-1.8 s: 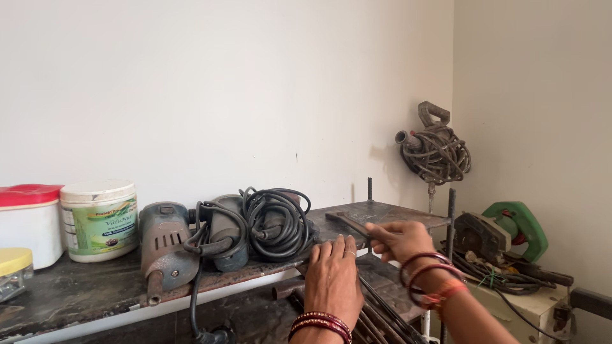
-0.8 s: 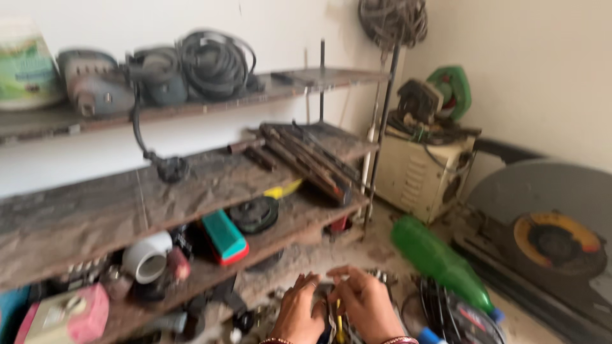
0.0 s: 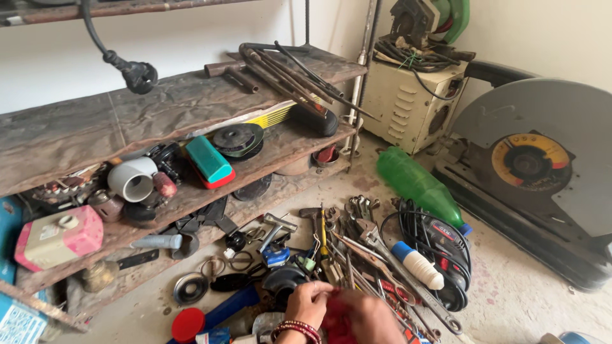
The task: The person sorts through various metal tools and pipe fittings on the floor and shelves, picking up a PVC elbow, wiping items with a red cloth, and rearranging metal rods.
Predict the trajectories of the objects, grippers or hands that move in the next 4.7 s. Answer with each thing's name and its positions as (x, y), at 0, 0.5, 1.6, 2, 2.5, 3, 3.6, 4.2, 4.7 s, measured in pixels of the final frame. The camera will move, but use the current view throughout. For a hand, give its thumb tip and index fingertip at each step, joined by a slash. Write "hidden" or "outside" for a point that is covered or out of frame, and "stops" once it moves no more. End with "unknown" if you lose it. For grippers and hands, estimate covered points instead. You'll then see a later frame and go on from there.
red patterned cloth: (338, 318) (436, 281) (405, 329) (401, 311) (394, 260) (413, 310) (394, 247) (329, 241) (393, 254)
bunch of thin metal rods and files: (349, 272) (356, 281) (358, 274) (359, 254) (350, 244) (315, 238) (363, 241) (305, 225) (321, 229)
left hand: (322, 290)/(328, 287) (366, 307)/(359, 311) (369, 282)/(369, 292) (376, 258)/(376, 268) (365, 246)/(375, 250) (333, 241)/(336, 235) (370, 255)/(372, 247) (325, 229)/(327, 235) (322, 213)/(332, 213)
right hand: (349, 312)/(338, 304) (455, 254)/(453, 245) (390, 313)/(402, 292) (387, 287)/(399, 266) (384, 217)/(391, 211) (388, 266)/(382, 254) (395, 211)/(399, 214) (334, 258)/(336, 236) (383, 258)/(392, 226)

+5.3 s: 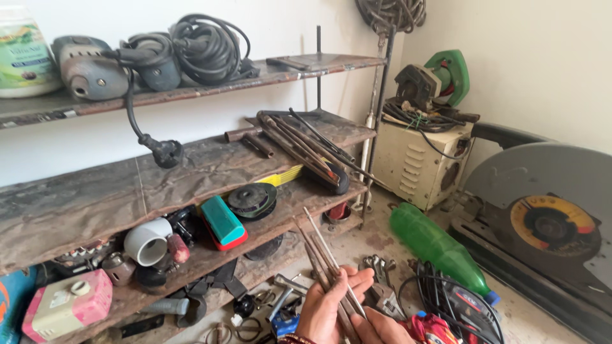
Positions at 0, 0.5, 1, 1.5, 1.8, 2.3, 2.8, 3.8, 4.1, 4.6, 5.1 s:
bunch of thin metal rods and files: (332, 277) (343, 270) (339, 263) (328, 272) (322, 270) (316, 259) (348, 126) (322, 132) (323, 132) (324, 134) (324, 137)
left hand: (342, 272)/(352, 272) (338, 260)/(350, 252) (336, 255)/(347, 246) (325, 255)/(343, 255) (323, 259)/(341, 252) (320, 247)/(335, 244) (305, 157)/(308, 161) (315, 141)/(315, 139) stops
right hand: (360, 324)/(360, 310) (379, 295)/(375, 296) (373, 288)/(378, 289) (382, 271)/(379, 276) (349, 295)/(351, 288) (349, 290)/(351, 285) (373, 144)/(378, 164) (331, 140)/(334, 139) (333, 139)/(336, 139) (340, 148)/(337, 141) (343, 147)/(338, 140)

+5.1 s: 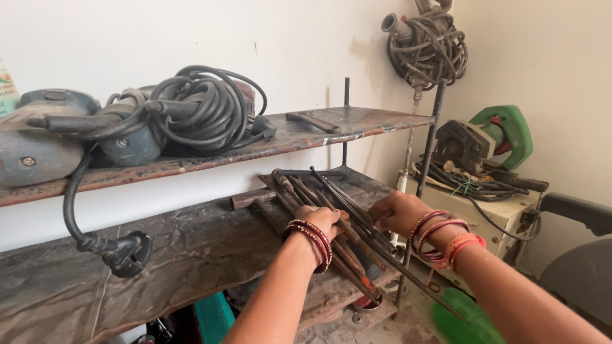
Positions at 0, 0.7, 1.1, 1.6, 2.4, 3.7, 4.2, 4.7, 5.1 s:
bunch of thin metal rods and files: (351, 206) (339, 201) (342, 203) (359, 224) stops
left hand: (337, 210)/(342, 211) (315, 191)/(325, 205) (338, 193)/(337, 203) (389, 340)/(395, 300) outside outside outside outside outside
right hand: (377, 224)/(371, 211) (358, 220)/(358, 207) (354, 217)/(352, 208) outside/(385, 322) outside outside outside outside outside

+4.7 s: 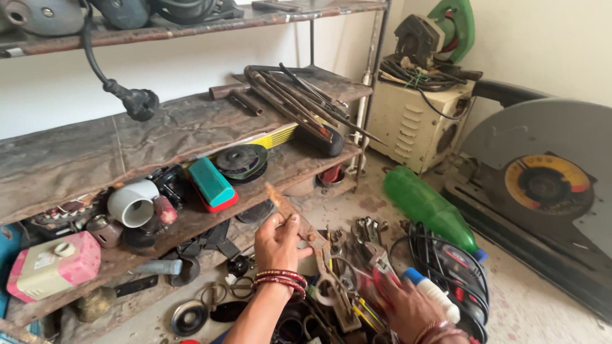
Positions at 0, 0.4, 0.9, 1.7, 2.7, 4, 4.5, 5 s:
red patterned cloth: (385, 291) (398, 314) stops
rusty metal tin snips: (308, 234) (315, 234) (344, 224) (390, 230) (338, 188) (263, 104) (255, 101) (255, 101)
left hand: (296, 216)/(297, 218) (300, 212)/(303, 215) (348, 225)/(345, 220) (393, 291)/(395, 265) (349, 221)/(355, 195) (267, 126)/(254, 111) (279, 166)/(253, 129) (342, 286)/(334, 265)
right hand: (384, 312)/(385, 288) (345, 257)/(335, 262) (365, 251)/(355, 266) (395, 254)/(383, 258) (378, 217)/(372, 217) (280, 112)/(285, 103) (282, 142)/(288, 124) (351, 273)/(348, 260)

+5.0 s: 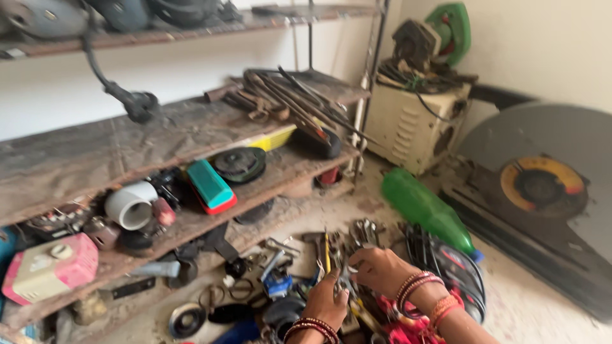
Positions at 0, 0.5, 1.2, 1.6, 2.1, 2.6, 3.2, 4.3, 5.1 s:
red patterned cloth: (406, 326) (407, 321) (396, 305) (417, 276) (386, 268) (382, 274) (363, 259) (381, 264) (386, 311)
cream ceramic fuse holder: hidden (350, 299) (350, 297) (336, 293) (366, 296) (356, 270) (346, 268) (336, 275) (340, 266)
left hand: (345, 289)/(336, 268) (379, 318)/(380, 306) (362, 316)/(348, 290) (327, 297)/(325, 285) (352, 311)/(360, 289) (342, 260)/(344, 259) (335, 254)/(341, 250) (346, 288)/(331, 244) (345, 276)/(327, 246)
right hand: (354, 276)/(351, 263) (407, 339)/(408, 305) (393, 288)/(401, 267) (415, 264)/(415, 255) (389, 250)/(389, 239) (383, 252)/(373, 248) (368, 289)/(361, 250) (409, 283)/(388, 254) (362, 277)/(369, 269)

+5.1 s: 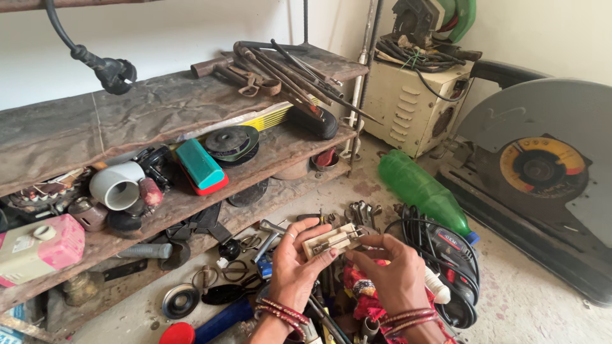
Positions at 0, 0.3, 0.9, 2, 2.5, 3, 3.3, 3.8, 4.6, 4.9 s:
cream ceramic fuse holder: (332, 242) (329, 243) (340, 247) (341, 263) (305, 238) (216, 230) (185, 228) (181, 198) (189, 186) (185, 186)
left hand: (336, 251)/(319, 222) (337, 250)/(318, 221) (345, 251)/(328, 223) (345, 264)/(332, 240) (285, 223)/(289, 234) (184, 216)/(205, 227) (167, 226)/(172, 226) (186, 222)/(171, 212) (206, 213)/(184, 196) (199, 211)/(180, 195)
right hand: (354, 253)/(361, 245) (386, 234)/(387, 229) (359, 261)/(363, 231) (387, 223)/(386, 220) (354, 235)/(361, 206) (237, 237)/(241, 224) (204, 228)/(208, 215) (200, 201)/(202, 186) (196, 205)/(207, 199) (195, 210)/(199, 199)

